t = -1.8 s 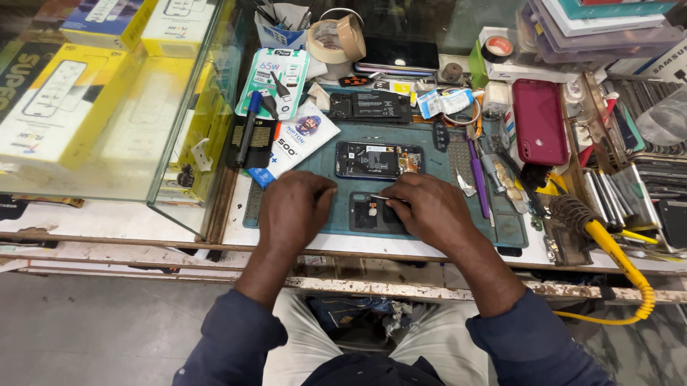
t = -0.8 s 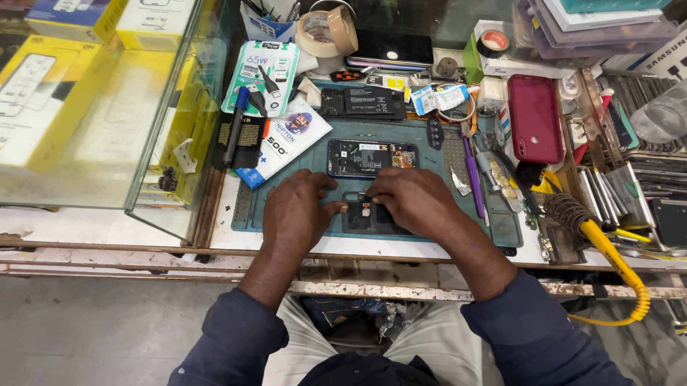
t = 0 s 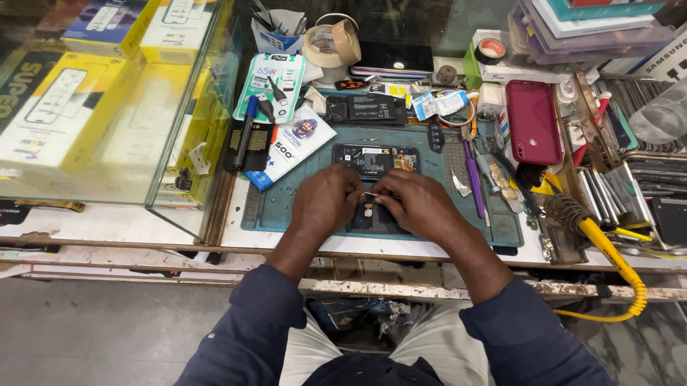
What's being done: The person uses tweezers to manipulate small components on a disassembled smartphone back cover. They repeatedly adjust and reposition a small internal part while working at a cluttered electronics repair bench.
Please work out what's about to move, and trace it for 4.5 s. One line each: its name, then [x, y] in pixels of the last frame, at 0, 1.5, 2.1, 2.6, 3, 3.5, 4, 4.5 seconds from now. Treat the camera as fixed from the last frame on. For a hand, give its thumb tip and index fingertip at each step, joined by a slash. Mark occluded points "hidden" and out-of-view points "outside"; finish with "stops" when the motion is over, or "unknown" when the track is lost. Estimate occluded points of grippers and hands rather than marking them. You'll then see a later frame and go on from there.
metal tweezers: [371, 194] [365, 196] [360, 195] [359, 195] [361, 195] [361, 195] [358, 196] [355, 195]
left hand: [361, 196]/[357, 190] [345, 218]/[338, 200] stops
right hand: [378, 200]/[378, 192] [382, 201]/[373, 196] [378, 199]/[369, 197] [375, 199]/[366, 195] [378, 201]/[369, 194] [376, 200]/[368, 196] [374, 199]/[366, 197] [368, 199]/[361, 196]

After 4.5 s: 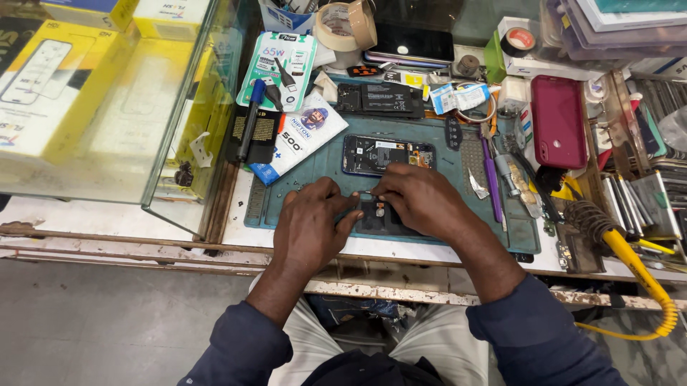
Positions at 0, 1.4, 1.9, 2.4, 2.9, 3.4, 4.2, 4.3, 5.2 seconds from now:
metal tweezers: [372, 193] [373, 191] [387, 195] [380, 193] [385, 192] [378, 193] [379, 192] [380, 193] [389, 193]
left hand: [359, 216]/[355, 200] [360, 216]/[355, 201] [358, 216]/[353, 200] [358, 216]/[353, 200] [359, 216]/[354, 199] [358, 216]/[353, 201] [358, 217]/[353, 202] [358, 217]/[353, 202] [364, 189]/[369, 184]
right hand: [387, 197]/[379, 194] [381, 197]/[377, 190] [394, 202]/[384, 193] [392, 201]/[382, 194] [393, 198]/[387, 190] [390, 197]/[383, 193] [388, 197]/[382, 190] [389, 197]/[383, 190] [398, 200]/[394, 192]

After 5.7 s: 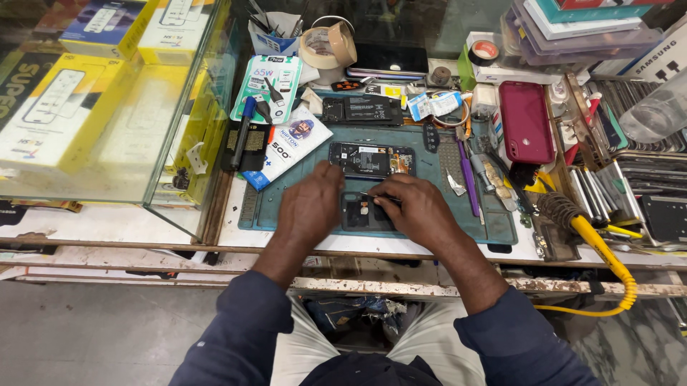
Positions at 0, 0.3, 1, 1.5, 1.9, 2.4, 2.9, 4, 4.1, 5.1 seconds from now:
metal tweezers: [371, 195] [367, 197] [361, 197] [356, 197] [357, 196] [359, 197] [385, 174] [400, 195] [396, 197] [396, 199]
left hand: [332, 189]/[336, 183] [304, 183]/[300, 185] [332, 211]/[332, 202] stops
right hand: [375, 203]/[373, 194] [374, 202]/[369, 195] [373, 201]/[366, 197] [372, 201]/[362, 198] [369, 201]/[361, 197] [366, 202]/[360, 194] [387, 188]/[382, 164] [373, 196]/[373, 185] [371, 200]/[372, 191] [371, 202]/[371, 197]

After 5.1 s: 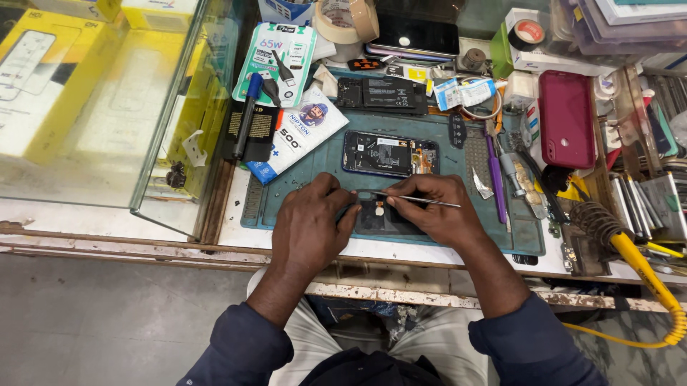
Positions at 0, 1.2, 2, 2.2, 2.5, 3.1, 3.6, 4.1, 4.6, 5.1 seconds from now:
metal tweezers: [419, 199] [414, 200] [415, 199] [413, 199] [410, 201] [421, 201] [396, 223] [393, 224] [387, 228] [384, 229]
left hand: [355, 209]/[350, 199] [354, 209]/[349, 200] [353, 210]/[347, 200] [353, 210]/[347, 200] [353, 210]/[348, 201] [338, 204]/[337, 194] [350, 221]/[347, 191] [356, 222]/[350, 188] stops
right hand: [391, 200]/[391, 195] [387, 201]/[389, 197] [387, 202]/[388, 193] [387, 201]/[387, 194] [383, 202]/[387, 198] [391, 199]/[395, 192] [371, 214]/[377, 205] [368, 214]/[375, 207] stops

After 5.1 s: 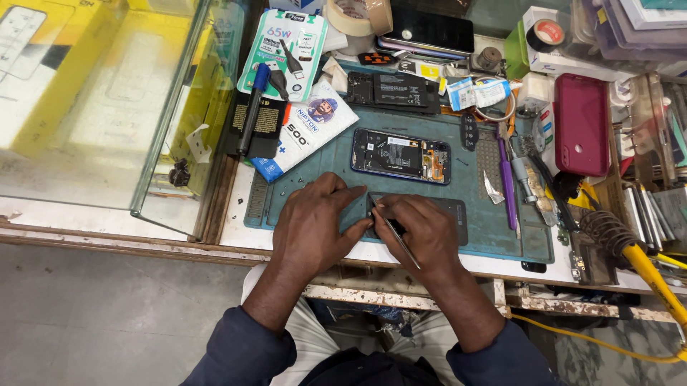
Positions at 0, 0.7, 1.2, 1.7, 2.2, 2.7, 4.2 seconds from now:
metal tweezers: [395, 234] [412, 229] [416, 231] [406, 232] [399, 232] [418, 228] [538, 239]
left hand: [366, 225]/[361, 189] [364, 222]/[361, 190] [341, 203]/[352, 189] [360, 219]/[360, 192] [360, 219]/[359, 192] [364, 198]/[359, 194] [354, 197]/[344, 189]
right hand: [377, 218]/[384, 213] [380, 215]/[388, 210] [385, 219]/[395, 215] [378, 219]/[388, 214] [377, 218]/[383, 209] [389, 208]/[397, 205] [492, 216]/[493, 212]

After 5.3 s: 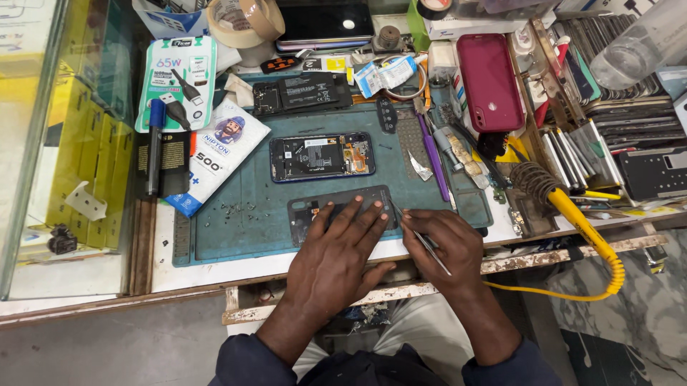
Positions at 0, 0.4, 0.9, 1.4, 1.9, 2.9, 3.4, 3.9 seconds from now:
metal tweezers: [425, 244] [429, 245] [424, 243] [426, 243] [425, 242] [437, 223] [417, 224] [456, 221]
right hand: [405, 228]/[409, 220] [405, 227]/[409, 221] [404, 227]/[408, 221] [406, 225]/[410, 219] [404, 225]/[406, 217] [413, 211]/[410, 194] [409, 224]/[399, 209] [420, 212]/[418, 185]

